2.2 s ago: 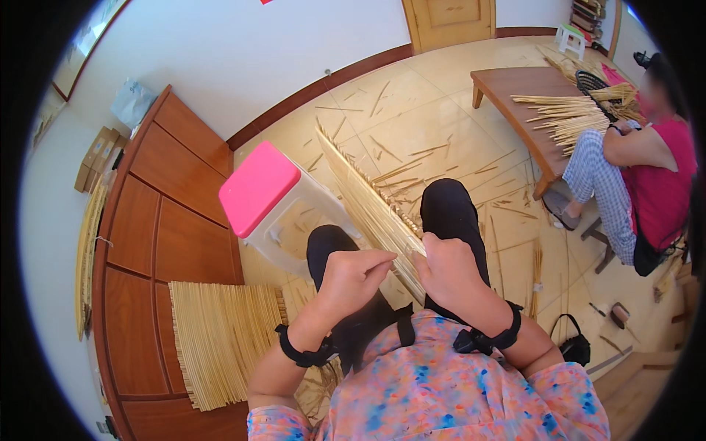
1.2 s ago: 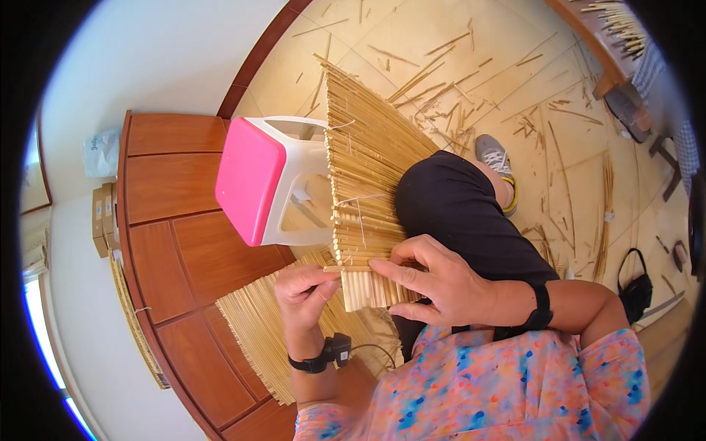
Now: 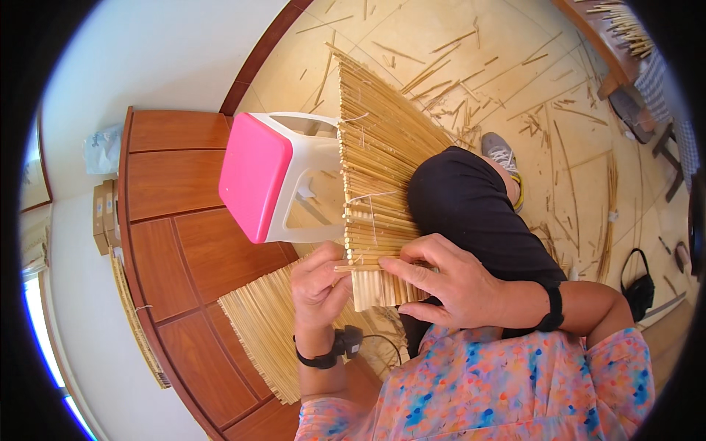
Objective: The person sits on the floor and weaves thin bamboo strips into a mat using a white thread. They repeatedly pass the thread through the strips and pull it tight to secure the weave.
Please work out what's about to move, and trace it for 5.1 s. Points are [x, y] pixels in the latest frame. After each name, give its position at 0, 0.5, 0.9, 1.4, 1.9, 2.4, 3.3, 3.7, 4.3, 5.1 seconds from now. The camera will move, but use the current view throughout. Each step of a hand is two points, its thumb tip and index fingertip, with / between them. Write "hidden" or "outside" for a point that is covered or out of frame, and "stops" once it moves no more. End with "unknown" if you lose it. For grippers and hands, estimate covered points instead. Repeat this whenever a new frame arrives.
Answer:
woven bamboo strip mat: [381, 171] [381, 174] [379, 173] [374, 178] [373, 180] [365, 181] [381, 183] [380, 180] [370, 187] [381, 177]
needle with white thread: hidden hidden hidden [372, 264] [377, 266] [376, 265] [393, 268] [396, 265] [382, 263] hidden
left hand: [360, 268]/[358, 262] [362, 275]/[362, 267] [362, 275]/[363, 267] [376, 273]/[373, 264] [375, 272]/[373, 269] [362, 277]/[360, 271] [391, 279]/[381, 277] [394, 279]/[382, 277] [375, 274]/[370, 268] [365, 270]/[361, 270]
right hand: [407, 311]/[384, 262] [409, 314]/[387, 262] [403, 307]/[384, 264] [393, 302]/[398, 262] [402, 294]/[401, 265] [404, 285]/[406, 259] [449, 272]/[445, 244] [450, 269]/[445, 243] [411, 294]/[407, 252] [416, 284]/[383, 266]

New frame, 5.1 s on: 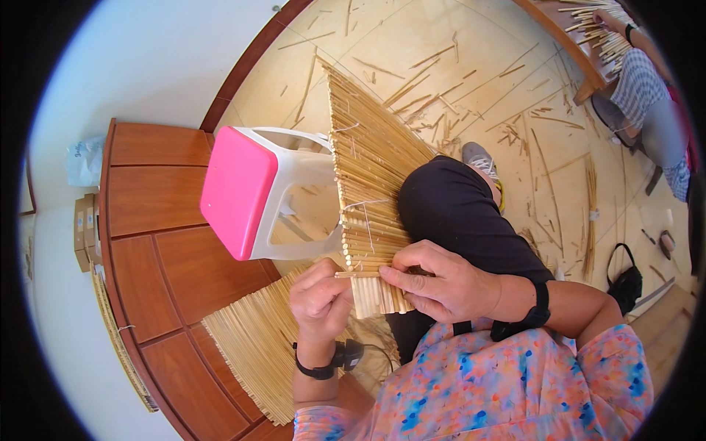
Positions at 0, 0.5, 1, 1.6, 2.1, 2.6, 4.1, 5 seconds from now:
woven bamboo strip mat: [372, 185] [371, 180] [373, 182] [373, 181] [373, 182] [374, 179] [298, 205] [287, 230]
left hand: [357, 280]/[354, 280] [353, 284]/[350, 281] [352, 294]/[358, 278] [342, 287]/[348, 285] [341, 287]/[345, 285] [338, 293]/[339, 290] [252, 287]/[241, 256] [376, 302]/[381, 293]
right hand: [410, 291]/[379, 273] [410, 306]/[382, 268] [412, 308]/[381, 270] [410, 309]/[376, 270] [408, 310]/[377, 271] [408, 310]/[376, 269] [405, 347]/[377, 341] [395, 274]/[397, 258]

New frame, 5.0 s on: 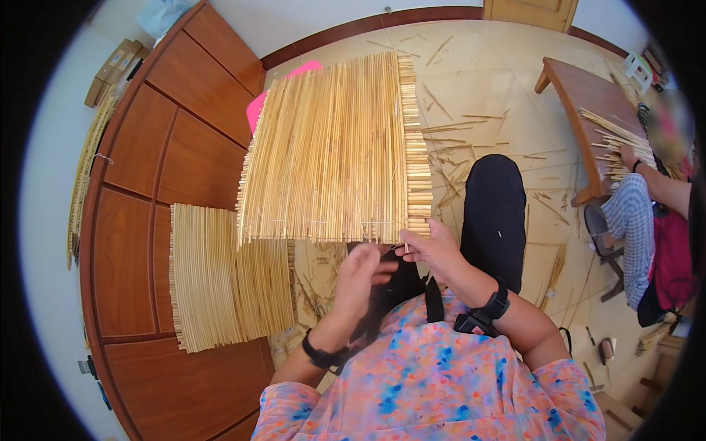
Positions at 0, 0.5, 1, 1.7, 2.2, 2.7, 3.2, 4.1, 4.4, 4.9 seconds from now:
woven bamboo strip mat: [333, 154] [336, 152] [341, 150] [332, 153] [338, 152] [348, 147] [353, 146] stops
needle with white thread: [373, 226] [386, 216] [395, 214] [227, 154] [287, 184] [332, 207] [335, 204] [343, 205] stops
left hand: [370, 250]/[375, 246] [393, 230]/[394, 218] [402, 223]/[402, 220] unknown

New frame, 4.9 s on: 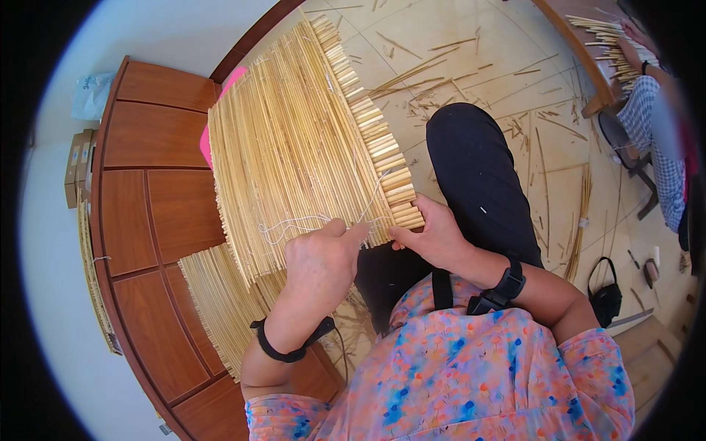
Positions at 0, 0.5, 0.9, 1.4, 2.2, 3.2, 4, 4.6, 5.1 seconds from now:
woven bamboo strip mat: [306, 149] [306, 149] [306, 149] [307, 149] [307, 148] [306, 146] [477, 71] [345, 121] [346, 138]
needle with white thread: [311, 222] [312, 221] [312, 221] [310, 218] [311, 216] hidden hidden [374, 235] hidden
left hand: [351, 241]/[361, 229] [352, 242]/[362, 230] [352, 242]/[361, 230] [354, 245]/[357, 240] [354, 244]/[354, 243] [368, 223]/[370, 223] [487, 234]/[494, 229] [344, 224]/[354, 214] [302, 252]/[304, 253]

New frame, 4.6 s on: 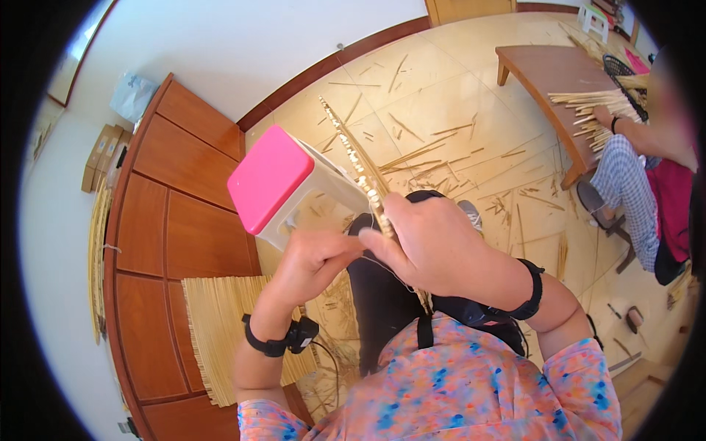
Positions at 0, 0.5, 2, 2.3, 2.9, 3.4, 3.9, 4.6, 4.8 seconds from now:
woven bamboo strip mat: [370, 182] [364, 196] [365, 198] [365, 195] [365, 191] [364, 184] [336, 202] [302, 215] [311, 211]
left hand: [355, 253]/[364, 246] [317, 275]/[319, 274] [319, 270]/[321, 260] [315, 270]/[317, 264] [330, 263]/[323, 249] [296, 184]/[292, 181] [266, 215]/[261, 187] [306, 286]/[287, 278] [312, 285]/[294, 279]
right hand: [378, 234]/[395, 222] [376, 286]/[358, 264] [368, 297]/[358, 262] [369, 293]/[355, 263] [366, 288]/[354, 256] [370, 294]/[355, 262] [365, 320]/[346, 299] [373, 277]/[366, 283] [383, 264]/[378, 274]

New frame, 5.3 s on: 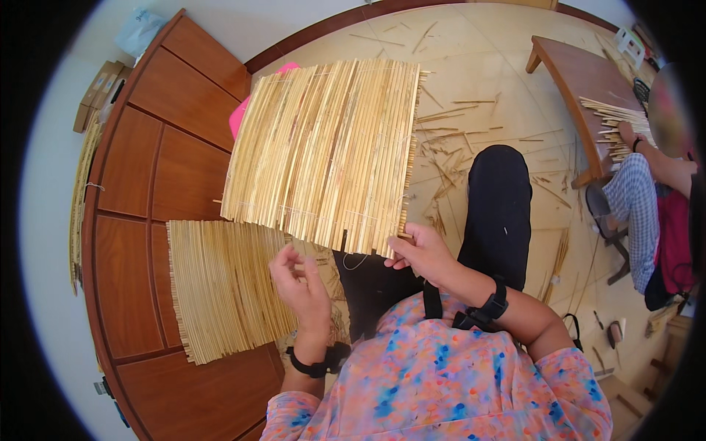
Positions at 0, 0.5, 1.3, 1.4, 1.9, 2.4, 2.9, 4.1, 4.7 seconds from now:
woven bamboo strip mat: [325, 154] [330, 146] [333, 146] [339, 144] stops
needle with white thread: [355, 258] [363, 245] [380, 214] [372, 204] [247, 154] [323, 187] [325, 183] [382, 200] [355, 180]
left hand: [320, 255]/[299, 242] [389, 241]/[394, 227] [377, 202]/[375, 206] [337, 153]/[352, 170] [192, 79]/[202, 67] [376, 232]/[377, 226] [400, 186]/[402, 189] [368, 174]/[377, 160] [320, 199]/[321, 196]
right hand: [387, 238]/[381, 237] [388, 237]/[384, 232] [390, 242]/[385, 232] [393, 238]/[390, 229] [397, 237]/[394, 229] [390, 241]/[387, 235] [392, 241]/[387, 233] [402, 231]/[399, 230] [402, 231]/[398, 230]

